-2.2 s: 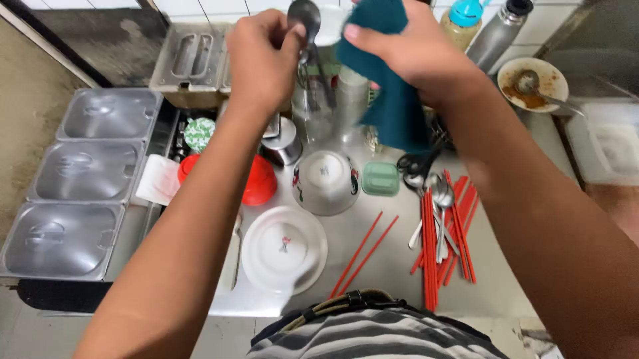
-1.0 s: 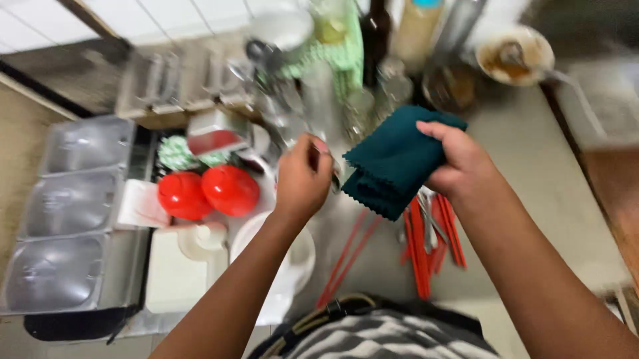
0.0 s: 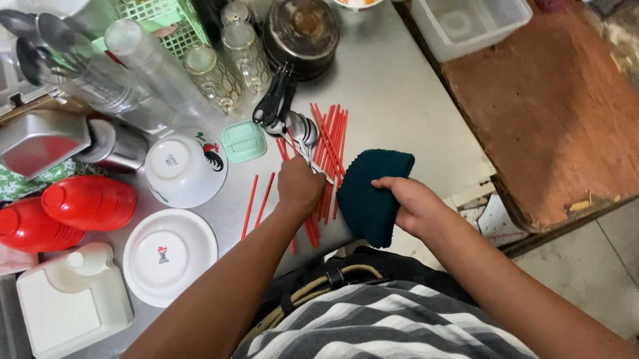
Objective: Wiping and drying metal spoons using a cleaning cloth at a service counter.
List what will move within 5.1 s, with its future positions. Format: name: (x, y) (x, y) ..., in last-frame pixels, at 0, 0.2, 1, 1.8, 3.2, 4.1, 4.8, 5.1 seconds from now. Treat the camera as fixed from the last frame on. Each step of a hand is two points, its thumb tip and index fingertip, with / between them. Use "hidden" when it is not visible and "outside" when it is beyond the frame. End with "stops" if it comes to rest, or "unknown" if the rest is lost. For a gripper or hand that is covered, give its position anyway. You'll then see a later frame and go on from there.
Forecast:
dark teal cleaning cloth: (371, 195) (366, 186) (287, 129) (186, 232) (140, 267) (191, 251) (153, 253) (178, 248)
metal spoon: (303, 146) (302, 146) (237, 143) (179, 244) (160, 277) (168, 270) (164, 268) (166, 257)
left hand: (320, 175)/(306, 174) (315, 172)/(304, 169) (229, 173)/(242, 190) (172, 261)/(172, 284) (143, 286)/(154, 315) (152, 289)/(162, 300) (147, 294)/(171, 300) (151, 282)/(177, 289)
right hand: (375, 180)/(367, 178) (370, 172)/(362, 172) (286, 114)/(282, 108) (165, 216)/(170, 219) (128, 260)/(140, 260) (167, 231)/(181, 242) (141, 247)/(140, 240) (146, 231)/(154, 235)

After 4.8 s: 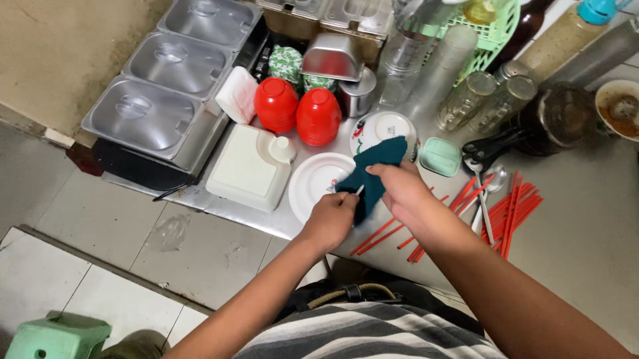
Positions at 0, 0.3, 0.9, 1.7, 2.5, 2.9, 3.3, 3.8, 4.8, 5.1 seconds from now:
dark teal cleaning cloth: (370, 175) (389, 186) (386, 185) (448, 172) (471, 175) (487, 199) (495, 198) (451, 208) (415, 215) (398, 214)
metal spoon: (359, 189) (373, 185) (375, 197) (447, 193) (471, 202) (483, 203) (484, 208) (460, 237) (396, 196) (386, 202)
left hand: (355, 197)/(356, 215) (370, 192)/(373, 211) (375, 198)/(380, 220) (449, 196)/(450, 214) (472, 213)/(472, 230) (482, 214)/(485, 229) (488, 211)/(488, 225) (434, 175)/(425, 192) (368, 158)/(362, 161) (363, 179)/(359, 177)
right hand: (372, 165)/(369, 159) (386, 158)/(381, 164) (381, 158)/(372, 169) (453, 168)/(447, 163) (474, 167)/(469, 165) (494, 164)/(473, 175) (496, 193)/(483, 189) (451, 195)/(444, 189) (407, 208)/(407, 195) (385, 200)/(387, 194)

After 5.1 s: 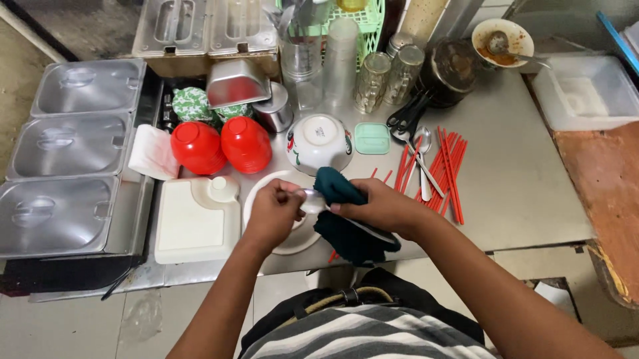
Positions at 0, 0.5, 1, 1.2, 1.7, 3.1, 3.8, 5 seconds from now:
dark teal cleaning cloth: (348, 217) (355, 220) (365, 214) (379, 210) (406, 124) (409, 165) stops
metal spoon: (334, 209) (320, 194) (329, 198) (338, 203) (335, 205) (381, 195) stops
left hand: (305, 196)/(301, 195) (294, 185)/(290, 186) (302, 191)/(303, 197) (330, 207)/(327, 215) (339, 200)/(350, 202) (386, 185)/(394, 189) (391, 183)/(398, 183) (391, 185)/(399, 186)
right hand: (331, 211)/(332, 202) (329, 206)/(331, 208) (348, 205)/(343, 200) (356, 205)/(353, 197) (406, 133)/(409, 116) (414, 182)/(406, 151) (415, 175)/(412, 149) (430, 181)/(404, 148)

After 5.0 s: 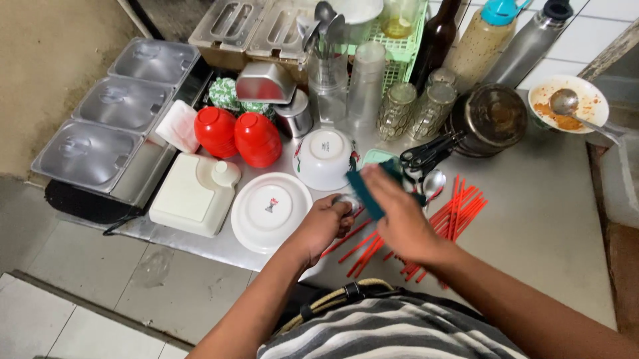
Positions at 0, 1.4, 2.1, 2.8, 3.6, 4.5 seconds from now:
dark teal cleaning cloth: (369, 189) (381, 177) (363, 188) (371, 179) (349, 207) (372, 195)
metal spoon: (337, 212) (331, 212) (334, 209) (335, 215) (324, 229) (332, 231)
left hand: (350, 204)/(359, 208) (347, 200)/(352, 203) (346, 200)/(347, 204) (346, 205)/(345, 212) (336, 220)/(342, 227) (343, 226)/(352, 230)
right hand: (389, 213)/(366, 171) (376, 197)/(351, 169) (394, 208)/(373, 169) (389, 201)/(378, 161) (350, 219)/(349, 190) (368, 203)/(375, 180)

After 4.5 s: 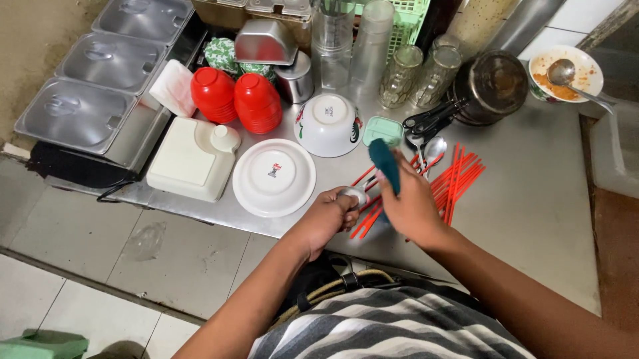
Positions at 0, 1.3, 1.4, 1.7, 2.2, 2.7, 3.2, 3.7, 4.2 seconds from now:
dark teal cleaning cloth: (384, 168) (385, 175) (384, 158) (392, 158) (396, 205) (392, 202) (425, 155) (378, 157) (389, 154)
metal spoon: (343, 204) (346, 197) (347, 192) (349, 194) (357, 165) (347, 153) (310, 179) (342, 199) (373, 182)
left hand: (355, 199)/(364, 203) (358, 184)/(365, 189) (362, 184)/(368, 188) (362, 179)/(369, 183) (357, 150)/(352, 168) (343, 142)/(342, 154) (300, 151)/(310, 157) (361, 168)/(364, 175) (370, 180)/(375, 196)
right hand: (381, 175)/(387, 152) (391, 181)/(386, 148) (389, 179)/(385, 146) (392, 166)/(394, 139) (369, 177)/(362, 183) (364, 175)/(370, 181) (411, 138)/(426, 125) (403, 172)/(370, 141) (412, 169)/(384, 140)

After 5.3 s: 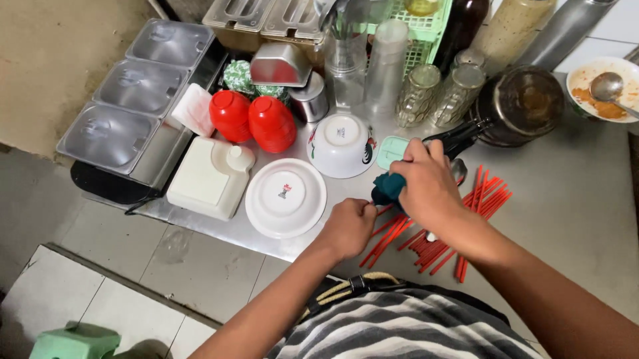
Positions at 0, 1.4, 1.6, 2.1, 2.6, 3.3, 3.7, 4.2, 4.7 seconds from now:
dark teal cleaning cloth: (389, 187) (385, 195) (375, 204) (394, 198) (367, 196) (377, 199) (383, 209) (405, 175) (382, 201)
metal spoon: (371, 205) (362, 202) (360, 198) (355, 185) (344, 201) (361, 214) (361, 210) (364, 188) (363, 174)
left hand: (369, 205)/(368, 219) (360, 203)/(363, 225) (370, 213)/(371, 229) (352, 194)/(358, 207) (346, 194)/(351, 214) (366, 207)/(370, 226) (367, 206)/(371, 226) (373, 193)/(383, 205) (357, 167)/(360, 166)
right hand: (404, 186)/(386, 176) (405, 210)/(375, 192) (400, 209)/(366, 191) (407, 188)/(378, 172) (401, 134)/(351, 164) (370, 186)/(369, 184) (370, 181)/(369, 184) (412, 135)/(408, 142) (394, 159)/(374, 172)

